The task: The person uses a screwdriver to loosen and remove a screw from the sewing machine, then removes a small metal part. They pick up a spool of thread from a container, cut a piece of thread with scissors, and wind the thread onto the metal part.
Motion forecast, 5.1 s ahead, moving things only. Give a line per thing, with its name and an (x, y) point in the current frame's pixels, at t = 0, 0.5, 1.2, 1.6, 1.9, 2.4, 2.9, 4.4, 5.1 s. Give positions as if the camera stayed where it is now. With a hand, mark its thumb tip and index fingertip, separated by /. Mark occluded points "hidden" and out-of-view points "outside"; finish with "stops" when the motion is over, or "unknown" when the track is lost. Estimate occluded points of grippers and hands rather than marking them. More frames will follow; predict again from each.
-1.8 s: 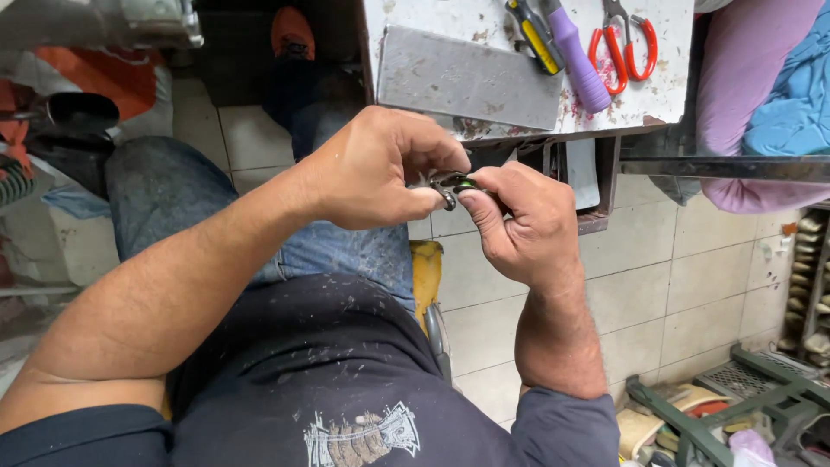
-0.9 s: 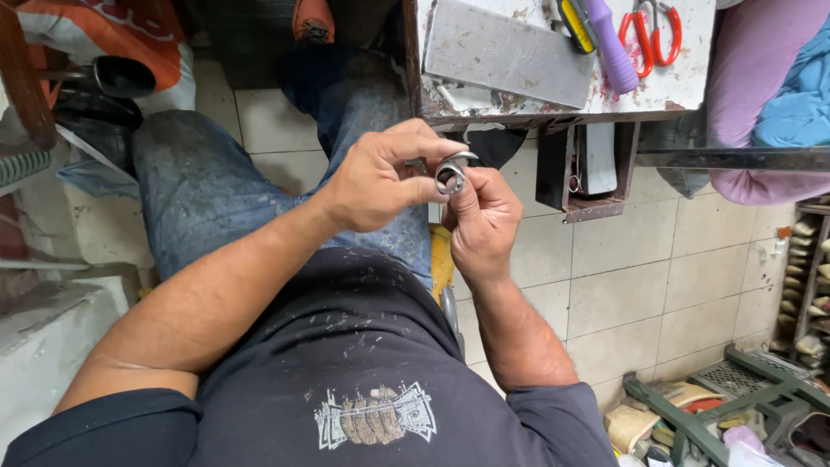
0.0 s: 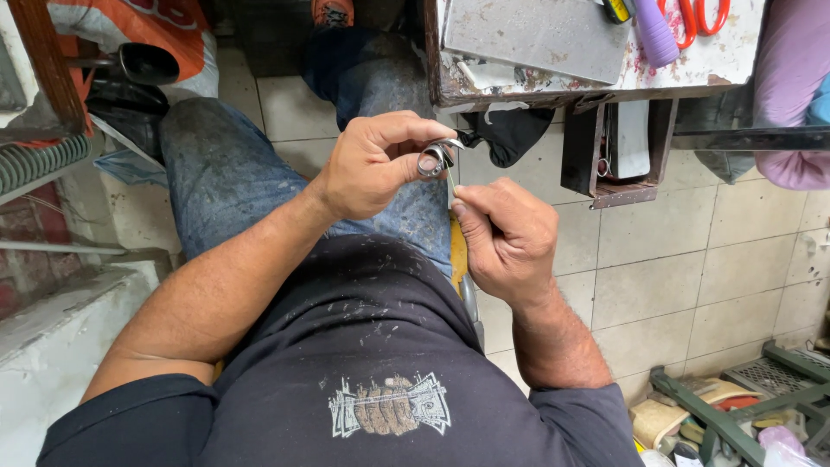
silver metal bobbin case: (434, 158) (439, 164) (440, 173) (437, 182) (433, 177) (435, 175) (425, 185) (412, 173) (416, 180)
small bobbin with green thread: hidden hidden hidden hidden hidden (431, 177) (425, 186) (412, 173) (416, 181)
left hand: (445, 160)/(453, 136) (447, 165)/(454, 139) (443, 170)/(453, 152) (437, 178)/(452, 162) (433, 176)/(447, 163) (427, 176)/(444, 152) (415, 209)/(443, 163) (414, 188)/(432, 155) (420, 197)/(440, 164)
right hand: (460, 199)/(455, 194) (454, 203)/(450, 196) (466, 174)/(460, 176) (449, 159)/(448, 179) (440, 167)/(436, 186) (432, 187)/(427, 181) (428, 194)/(435, 200) (456, 157)/(498, 179) (442, 170)/(489, 192)

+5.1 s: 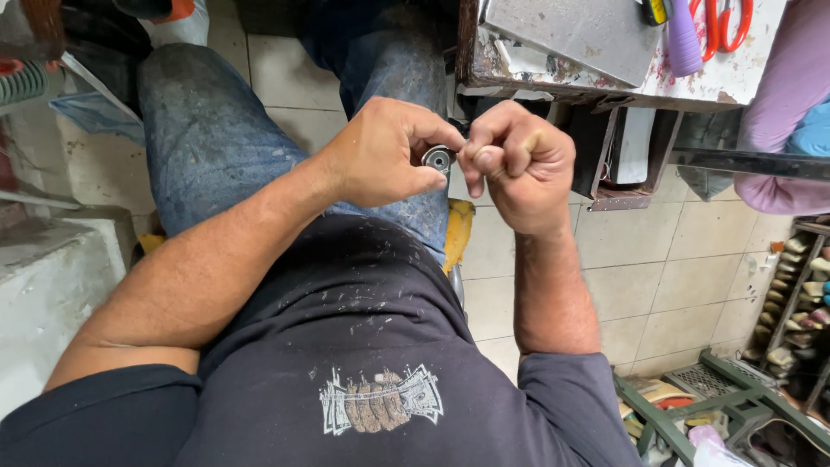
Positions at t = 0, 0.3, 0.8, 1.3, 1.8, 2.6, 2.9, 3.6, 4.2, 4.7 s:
silver metal bobbin case: (438, 160) (431, 154) (425, 143) (443, 141) (454, 146) (460, 153) (478, 117) outside outside outside
small bobbin with green thread: (438, 161) (431, 155) (425, 143) (443, 143) hidden hidden hidden (236, 149) (489, 59) (488, 73)
left hand: (441, 178)/(466, 145) (432, 168)/(452, 133) (429, 156)/(452, 130) (463, 168)/(473, 130) (452, 160)/(468, 133) (476, 153)/(457, 145) (456, 105)/(442, 114) (250, 150)/(240, 135) (504, 71)/(495, 55) (496, 83)/(491, 51)
right hand: (475, 151)/(519, 179) (513, 131)/(553, 172) (546, 110)/(578, 151) (461, 141)/(461, 124) (468, 154)/(462, 158) (470, 152)/(463, 161) (491, 125)/(484, 134) outside (460, 132)/(451, 130) (503, 99)/(493, 121)

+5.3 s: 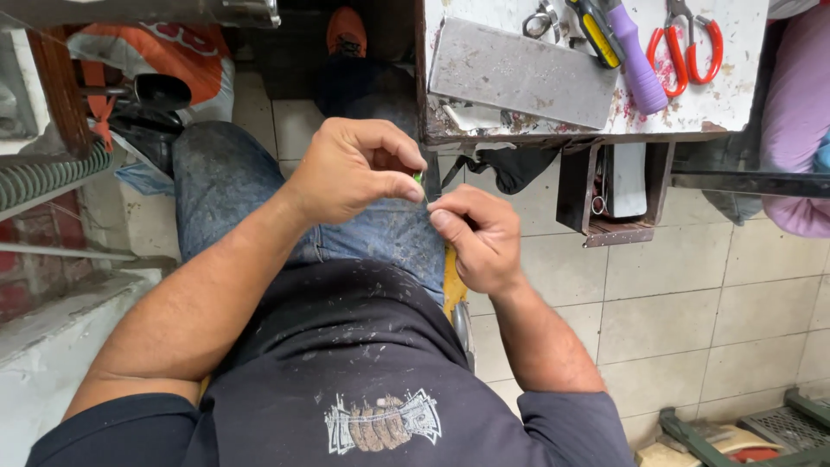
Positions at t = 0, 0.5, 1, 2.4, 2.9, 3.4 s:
small bobbin with green thread: (418, 178) (410, 198) outside hidden hidden hidden
left hand: (427, 195)/(420, 164) (408, 205)/(410, 142) (303, 215)/(289, 174) (216, 283)/(212, 278) (260, 248)/(252, 221) (423, 99)/(423, 65)
right hand: (434, 209)/(425, 213) (412, 207)/(402, 186) outside outside outside (487, 65)/(503, 30)

